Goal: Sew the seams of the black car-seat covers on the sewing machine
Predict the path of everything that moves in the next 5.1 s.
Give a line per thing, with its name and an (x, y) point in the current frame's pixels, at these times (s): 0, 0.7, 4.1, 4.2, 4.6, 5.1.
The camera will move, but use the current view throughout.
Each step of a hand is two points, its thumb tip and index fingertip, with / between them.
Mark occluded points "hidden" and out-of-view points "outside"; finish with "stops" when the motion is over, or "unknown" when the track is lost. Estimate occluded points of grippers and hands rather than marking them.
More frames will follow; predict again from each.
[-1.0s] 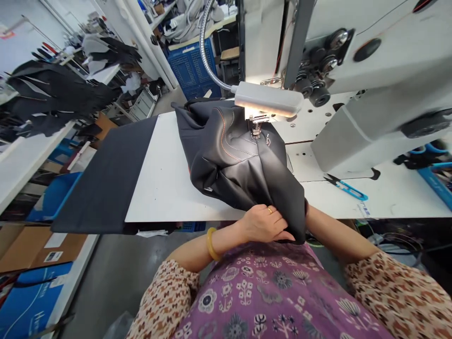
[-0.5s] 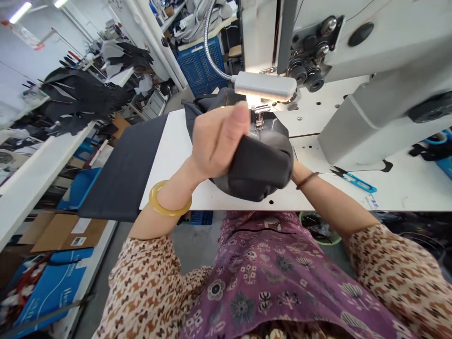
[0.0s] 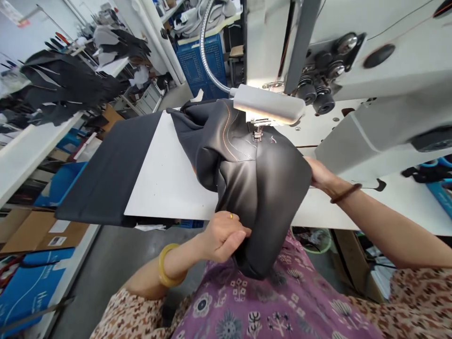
black car-seat cover with orange trim: (244, 174) (237, 166) (240, 168) (237, 161) (229, 161) (227, 159)
left hand: (244, 237)/(252, 245) (266, 221)/(258, 226) (235, 185)/(241, 155) (236, 188)/(243, 164) (232, 199)/(240, 197) (228, 186)/(242, 180)
right hand: (292, 150)/(290, 157) (279, 167)/(270, 170) unknown

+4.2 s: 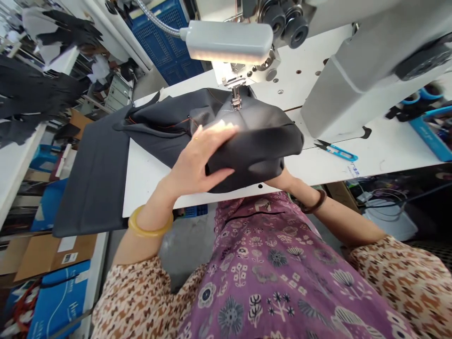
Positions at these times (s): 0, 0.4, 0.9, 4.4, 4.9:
black car-seat cover with orange trim: (219, 137) (213, 140) (209, 137) (213, 134) (212, 132)
left hand: (222, 162)/(224, 136) (222, 177)/(230, 173) (216, 165)/(229, 155) (216, 146)/(236, 142) (217, 162)/(232, 146)
right hand: (262, 169)/(261, 168) (278, 161)/(279, 161) (266, 139)/(260, 145) unknown

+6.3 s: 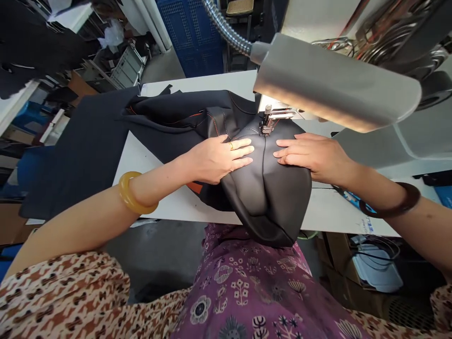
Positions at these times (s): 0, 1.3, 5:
right hand: (288, 162)/(280, 167) (268, 187)/(275, 184) (271, 183)/(273, 160)

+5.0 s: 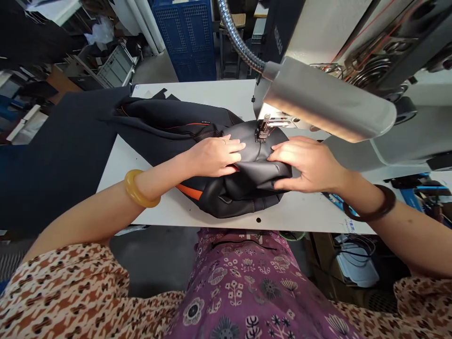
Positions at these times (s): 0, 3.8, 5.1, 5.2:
black car-seat cover with orange trim: (215, 155) (220, 166) (219, 158) (218, 159)
left hand: (236, 168)/(235, 160) (241, 168)/(253, 158) (249, 161)/(258, 151) (251, 158)/(258, 149)
right hand: (268, 186)/(268, 164) (287, 146)/(292, 150) (272, 170)/(273, 165) (273, 166)/(274, 162)

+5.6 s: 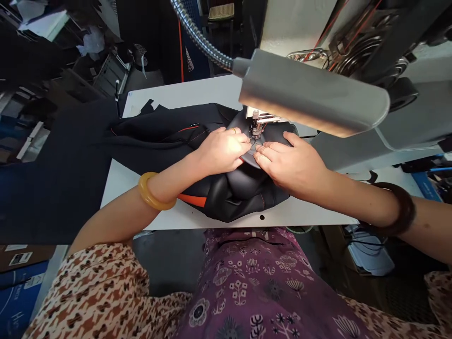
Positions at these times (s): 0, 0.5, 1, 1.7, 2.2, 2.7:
black car-seat cover with orange trim: (212, 160) (207, 169) (203, 192) (199, 194) (202, 197) (204, 200)
left hand: (241, 155)/(248, 149) (204, 154)/(199, 157) (229, 153)/(234, 147) (244, 166)/(254, 149) (248, 167)/(253, 147) (251, 177)/(253, 148)
right hand: (267, 158)/(261, 161) (271, 161)/(263, 162) (260, 154)/(260, 159) (259, 162)/(256, 153) (262, 156)/(261, 158) (287, 164)/(279, 163)

